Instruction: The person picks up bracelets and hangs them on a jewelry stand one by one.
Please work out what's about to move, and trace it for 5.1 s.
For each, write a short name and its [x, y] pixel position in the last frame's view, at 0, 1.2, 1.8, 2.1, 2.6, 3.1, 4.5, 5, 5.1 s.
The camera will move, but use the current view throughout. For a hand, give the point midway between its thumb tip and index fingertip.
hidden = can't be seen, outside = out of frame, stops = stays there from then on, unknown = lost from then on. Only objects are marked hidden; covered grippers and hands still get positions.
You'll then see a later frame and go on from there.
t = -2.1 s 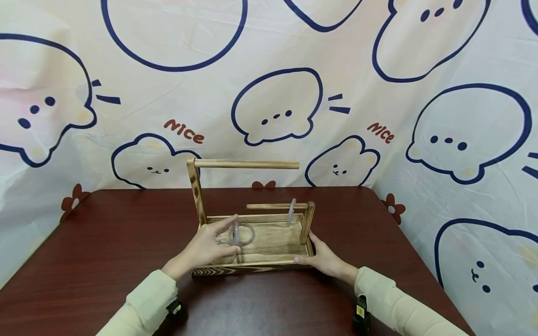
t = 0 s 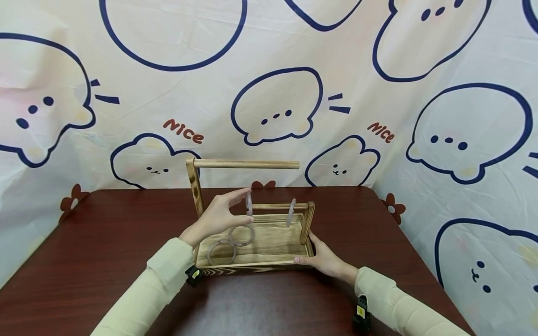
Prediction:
translucent lilac bangle: [250, 204] [265, 206] [265, 208] [265, 209] [266, 210] stops
left hand: [248, 203] [263, 207] [262, 208] [263, 208] [263, 209] [259, 205] [215, 233] [193, 231] [193, 232]

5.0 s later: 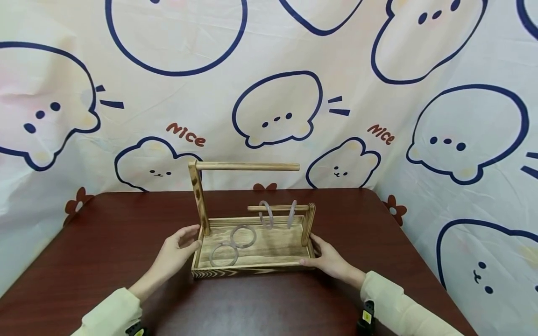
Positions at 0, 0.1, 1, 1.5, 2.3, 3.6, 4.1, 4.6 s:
left hand: [195, 232] [195, 234] [202, 247] stops
right hand: [299, 245] [300, 245] [309, 247] [296, 246] [249, 250] [236, 237] stops

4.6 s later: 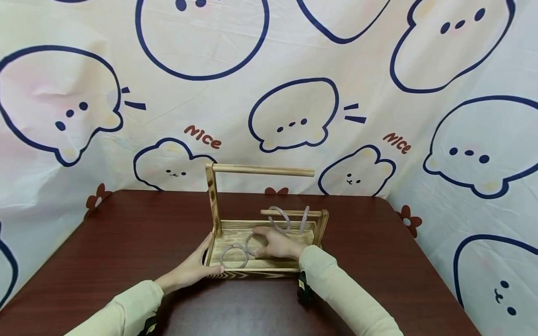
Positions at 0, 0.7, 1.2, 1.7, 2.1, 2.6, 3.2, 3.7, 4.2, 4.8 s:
translucent lilac bangle: [257, 245] [258, 245] [258, 245] [251, 244] [240, 244] [229, 249] [238, 242] [245, 235] [262, 218] [289, 201]
right hand: [247, 243] [246, 245] [246, 242] [240, 238] [229, 240] [219, 247] [227, 239] [235, 235] [252, 218] [279, 201]

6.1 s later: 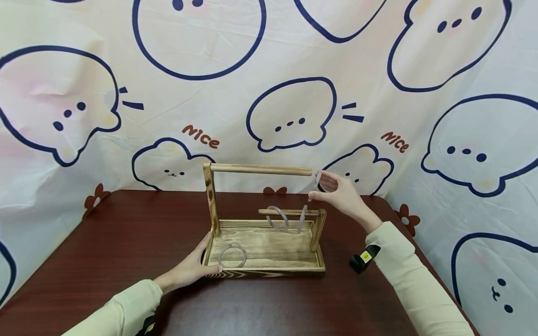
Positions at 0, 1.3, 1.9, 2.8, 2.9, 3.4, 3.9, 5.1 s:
translucent lilac bangle: [316, 182] [307, 170] [297, 170] [283, 169] [281, 169] [270, 168] [259, 167] [242, 171]
right hand: [308, 181] [297, 169] [288, 169] [274, 169] [272, 168] unknown

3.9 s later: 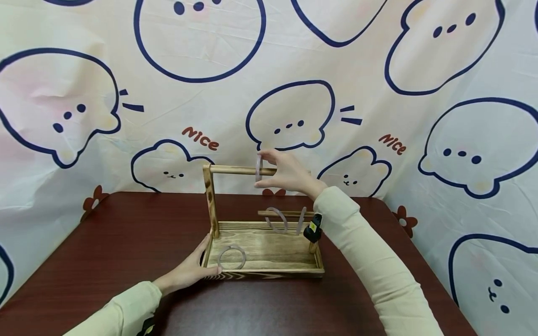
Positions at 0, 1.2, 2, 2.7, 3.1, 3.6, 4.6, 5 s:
translucent lilac bangle: [259, 168] [242, 172] [242, 176] stops
right hand: [250, 169] [232, 174] [232, 176] [231, 168] [234, 165] [240, 160] [228, 225] [224, 254]

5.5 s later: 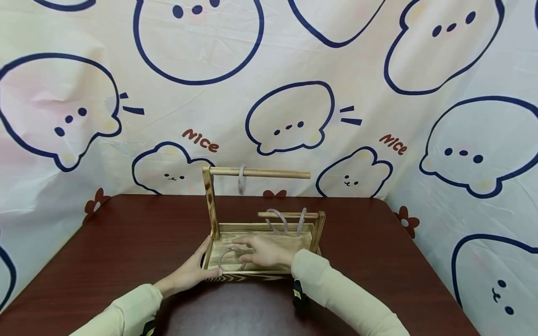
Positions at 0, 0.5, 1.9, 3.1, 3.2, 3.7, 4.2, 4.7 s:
translucent lilac bangle: [233, 260] [234, 260] [238, 252] [238, 253] [238, 253] [237, 251] [235, 239] [236, 238]
right hand: [229, 250] [227, 257] [229, 248] [228, 256] [229, 258] [225, 246] [225, 236] [224, 238]

